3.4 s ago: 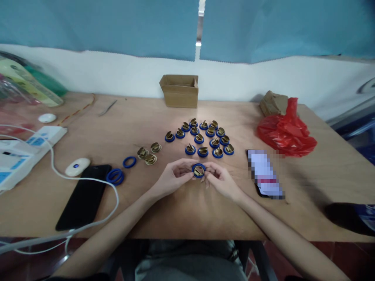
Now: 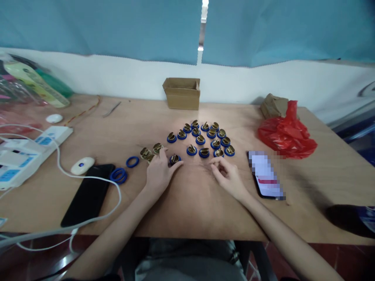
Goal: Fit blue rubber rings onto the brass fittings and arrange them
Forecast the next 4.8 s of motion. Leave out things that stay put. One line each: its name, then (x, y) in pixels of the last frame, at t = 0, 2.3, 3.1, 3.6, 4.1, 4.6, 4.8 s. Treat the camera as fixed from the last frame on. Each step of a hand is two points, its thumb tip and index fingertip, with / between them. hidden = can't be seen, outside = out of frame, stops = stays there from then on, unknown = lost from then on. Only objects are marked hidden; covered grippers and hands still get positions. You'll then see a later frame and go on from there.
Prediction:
brass fitting with blue ring: (174, 160) (178, 148) stops
brass fitting: (157, 148) (157, 148) (199, 178) (204, 168) stops
blue rubber ring: (133, 162) hidden (195, 177) (204, 167) stops
right hand: (212, 166)/(210, 167) (224, 157)/(221, 158) (203, 178)/(203, 178) (210, 170)/(206, 171) (205, 172)/(204, 175) (206, 171)/(209, 176) (207, 167)/(207, 170)

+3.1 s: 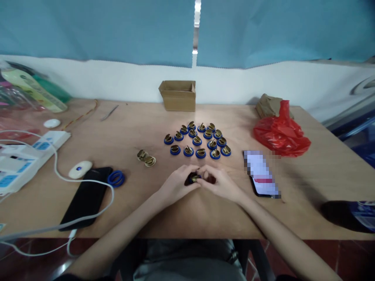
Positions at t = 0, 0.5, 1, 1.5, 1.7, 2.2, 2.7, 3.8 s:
brass fitting: (196, 179) (200, 168) (199, 168) (199, 169) (200, 169) (199, 173) (196, 170) (188, 165)
blue rubber ring: (192, 178) (200, 167) (199, 168) (199, 168) (200, 168) (199, 172) (196, 167) (190, 165)
left hand: (199, 183)/(201, 170) (199, 171)/(202, 168) (197, 172)/(200, 163) (198, 173)/(201, 164) (197, 171)/(201, 165) (198, 170)/(198, 171) (198, 171)/(200, 167) (191, 169)/(189, 162)
right hand: (199, 179)/(200, 178) (206, 171)/(202, 171) (201, 172)/(201, 176) (202, 171)/(205, 176) (203, 167)/(204, 171) (202, 168)/(204, 174) (200, 170)/(200, 171) (207, 165)/(206, 168)

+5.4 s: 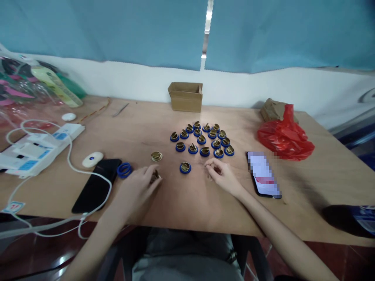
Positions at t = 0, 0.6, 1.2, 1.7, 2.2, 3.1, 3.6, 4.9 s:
brass fitting: hidden (169, 181) (169, 181) (167, 180) (168, 179) (188, 183) (215, 158) (212, 160)
blue rubber ring: (125, 169) (143, 171) (164, 173) (167, 179) (168, 178) (189, 182) (215, 157) (211, 158)
right hand: (207, 167)/(206, 168) (208, 167)/(207, 168) (208, 167)/(206, 168) (206, 169)/(205, 171) (207, 169)/(205, 171) (195, 179)/(190, 182) (219, 158)/(211, 159) (216, 162)/(213, 156)

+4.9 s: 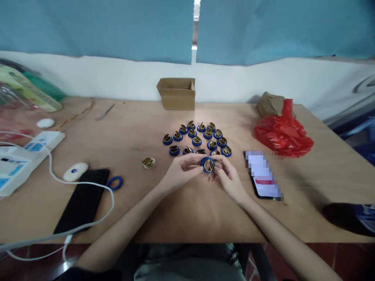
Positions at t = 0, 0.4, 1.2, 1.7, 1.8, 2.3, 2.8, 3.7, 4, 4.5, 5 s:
brass fitting: (209, 165) (208, 167) (206, 167) (206, 166) (207, 166) (207, 167) (205, 165) (202, 161) (201, 161) (199, 163) (174, 156)
blue rubber ring: (208, 164) (208, 166) (206, 166) (206, 164) (207, 164) (206, 160) (205, 162) (202, 162) (201, 162) (198, 163) (175, 157)
left hand: (206, 168)/(207, 157) (207, 174)/(211, 159) (202, 165)/(207, 158) (202, 164)/(209, 158) (201, 164)/(208, 157) (199, 163)/(206, 158) (199, 163)/(205, 160) (204, 167)/(203, 157) (206, 169)/(204, 152) (204, 169)/(200, 146) (179, 162)/(179, 153)
right hand: (213, 167)/(210, 160) (212, 171)/(210, 161) (213, 164)/(206, 161) (211, 163)/(207, 162) (211, 162)/(208, 162) (211, 163)/(210, 163) (210, 164)/(209, 161) (207, 168)/(205, 166) (206, 169)/(206, 163) (214, 162)/(214, 157) (210, 168)/(209, 164)

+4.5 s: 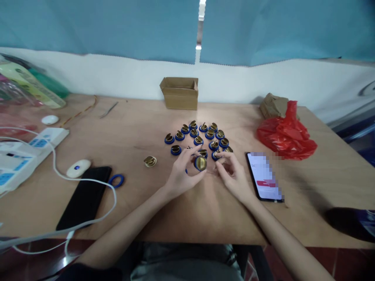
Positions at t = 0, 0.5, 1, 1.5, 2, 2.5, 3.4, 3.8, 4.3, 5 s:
brass fitting: (200, 163) (176, 156) (168, 166) stops
blue rubber ring: (200, 163) (177, 157) (168, 167) stops
brass fitting: (150, 162) (148, 165) (147, 167) (146, 170) (145, 191) (145, 191) (143, 190) (157, 188) (204, 167) (206, 168)
blue rubber ring: (117, 181) (117, 181) (117, 181) (117, 181) (117, 180) (118, 179) (144, 191) (157, 188) (205, 167) (207, 166)
left hand: (205, 169)/(202, 146) (181, 162)/(180, 153) (161, 158)/(162, 149) (151, 173)/(149, 173) (122, 186)/(124, 172) (124, 179)/(117, 167) (149, 195)/(141, 185) (163, 192)/(156, 183) (208, 172)/(205, 163) (203, 172)/(208, 164)
right hand: (216, 163)/(216, 157) (212, 168)/(210, 165) (210, 171)/(208, 169) (210, 171)/(208, 170) (210, 171)/(207, 170) (211, 172)/(208, 171) (211, 172)/(208, 173) (203, 180)/(201, 180) (209, 172)/(206, 171) (210, 170)/(207, 172)

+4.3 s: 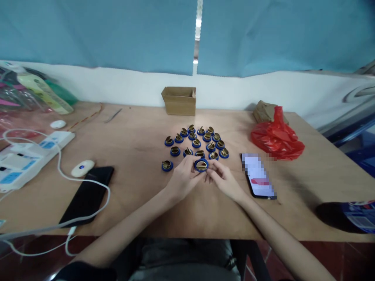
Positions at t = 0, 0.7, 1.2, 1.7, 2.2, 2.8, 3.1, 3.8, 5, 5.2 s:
brass fitting: (201, 165) (203, 167) (202, 169) (204, 172) (203, 168) (201, 166) (195, 159) (154, 149) (158, 156) hidden
blue rubber ring: (201, 165) (203, 163) (202, 166) (204, 170) (203, 164) (200, 163) (193, 156) (156, 149) (158, 157) hidden
left hand: (204, 170)/(201, 162) (200, 170)/(204, 163) (201, 171)/(202, 164) (201, 169)/(204, 167) (199, 166)/(202, 165) (197, 167)/(200, 166) (191, 158)/(185, 163) (162, 151)/(155, 150) (168, 154)/(162, 149) (180, 176)/(173, 147)
right hand: (205, 170)/(203, 169) (206, 167)/(204, 170) (205, 168)/(204, 172) (207, 167)/(207, 170) (209, 163)/(205, 167) (205, 167)/(204, 161) (208, 164)/(206, 161) (208, 164)/(206, 165) (205, 171)/(203, 174) (206, 170)/(204, 173)

